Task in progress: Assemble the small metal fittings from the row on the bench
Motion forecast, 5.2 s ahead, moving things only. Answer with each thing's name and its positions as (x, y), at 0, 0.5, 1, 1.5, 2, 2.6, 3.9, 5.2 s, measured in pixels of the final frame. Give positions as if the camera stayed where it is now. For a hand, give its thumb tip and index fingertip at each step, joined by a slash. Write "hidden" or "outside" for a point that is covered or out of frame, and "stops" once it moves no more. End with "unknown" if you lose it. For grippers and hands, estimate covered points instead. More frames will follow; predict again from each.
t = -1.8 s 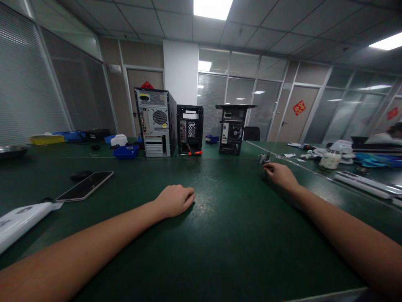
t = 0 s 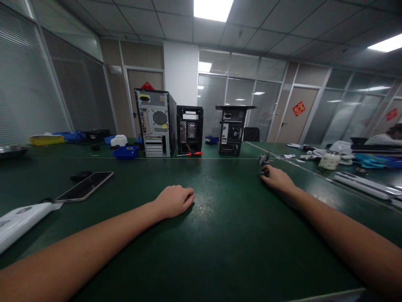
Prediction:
small cylindrical metal fitting: (265, 172) (264, 172) (263, 173) (238, 174) (209, 195) (219, 191) hidden hidden
small silver metal sleeve: hidden hidden hidden hidden hidden (198, 206) hidden (204, 217)
left hand: (195, 197)/(189, 202) (195, 197)/(189, 201) (195, 197)/(189, 201) (194, 196)/(189, 200) (201, 198)/(201, 193) (203, 197)/(197, 199) (217, 213)/(210, 215) (216, 218)/(207, 221)
right hand: (262, 176)/(263, 170) (262, 175)/(262, 170) (262, 177)/(261, 170) (239, 177)/(237, 173) (215, 198)/(210, 191) (226, 193)/(214, 188) (217, 213)/(213, 210) (271, 172)/(271, 173)

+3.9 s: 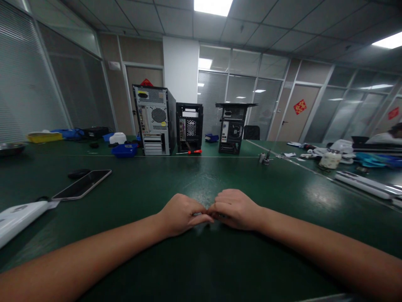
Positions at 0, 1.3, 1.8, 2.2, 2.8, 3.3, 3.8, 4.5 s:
right hand: (213, 219)/(209, 215) (272, 172)/(273, 173) (285, 169)/(285, 167) (285, 174)/(285, 173) (287, 174)/(289, 174) (286, 175)/(286, 175) stops

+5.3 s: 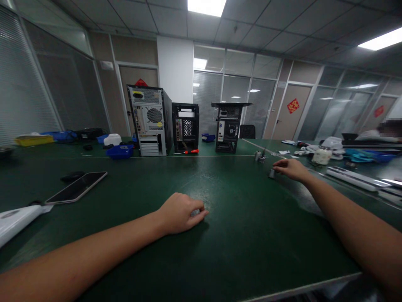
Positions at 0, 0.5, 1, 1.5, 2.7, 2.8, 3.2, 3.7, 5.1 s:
small cylindrical metal fitting: (272, 174) (271, 174) (271, 174) (270, 173) (213, 198) (214, 198) (213, 195) (217, 190) (226, 174)
small silver metal sleeve: (195, 212) (195, 212) (195, 213) (195, 212) (199, 201) (199, 202) (198, 202) (195, 205) hidden
left hand: (206, 214)/(200, 216) (206, 213)/(200, 216) (206, 214)/(200, 216) (206, 213)/(200, 216) (205, 203)/(204, 199) (206, 203)/(205, 199) (204, 204)/(204, 199) (202, 204)/(199, 203) (210, 197)/(213, 193)
right hand: (275, 168)/(273, 168) (271, 170)/(274, 171) (269, 170)/(272, 172) (269, 177)/(266, 170) (217, 205)/(212, 196) (217, 205)/(212, 195) (218, 200)/(209, 190) (219, 195)/(210, 186) (222, 178)/(220, 176)

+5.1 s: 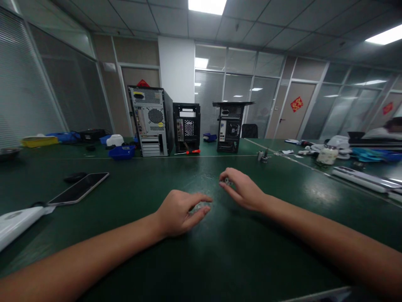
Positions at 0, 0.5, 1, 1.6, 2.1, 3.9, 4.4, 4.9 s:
small cylindrical metal fitting: (227, 181) hidden hidden hidden (281, 173) stops
right hand: (223, 186)/(221, 183) (259, 166)/(260, 167) unknown

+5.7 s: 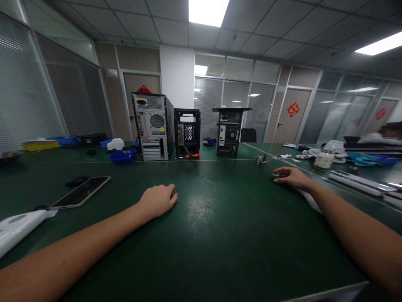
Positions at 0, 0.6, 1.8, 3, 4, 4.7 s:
small cylindrical metal fitting: (277, 175) (250, 169) (215, 191) (224, 185) hidden (281, 177)
small silver metal sleeve: hidden hidden (199, 206) hidden (191, 210) (193, 209)
left hand: (177, 195)/(173, 196) (180, 193)/(176, 193) (204, 208)/(206, 205) (207, 213)/(211, 207) (197, 211)/(199, 207) (199, 210)/(201, 206)
right hand: (275, 179)/(274, 173) (248, 170)/(243, 164) (217, 199)/(209, 189) (222, 189)/(219, 188) (273, 169)/(272, 175) (288, 165)/(287, 167)

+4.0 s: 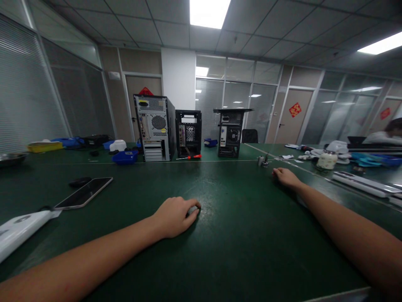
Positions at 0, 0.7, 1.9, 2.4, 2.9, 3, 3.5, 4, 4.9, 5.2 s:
small cylindrical metal fitting: hidden (283, 178) (286, 178) (286, 178) (285, 179) (285, 179) (285, 179) (264, 170) (194, 203) (198, 197)
small silver metal sleeve: (192, 211) (195, 210) (198, 210) (198, 210) (197, 210) (197, 210) (198, 210) (197, 209) (183, 207) (185, 208)
left hand: (198, 211)/(201, 208) (200, 211)/(203, 207) (203, 213)/(205, 208) (203, 213)/(206, 208) (203, 213)/(205, 209) (203, 213)/(205, 209) (204, 213)/(206, 208) (202, 212)/(203, 208) (187, 207)/(186, 209) (188, 210)/(192, 208)
right hand: (274, 170)/(273, 176) (290, 166)/(288, 169) (287, 170)/(286, 170) (285, 171)/(287, 173) (284, 173)/(285, 175) (283, 173)/(285, 175) (281, 177)/(282, 174) (263, 172)/(258, 167) (193, 213)/(181, 200) (197, 205)/(189, 198)

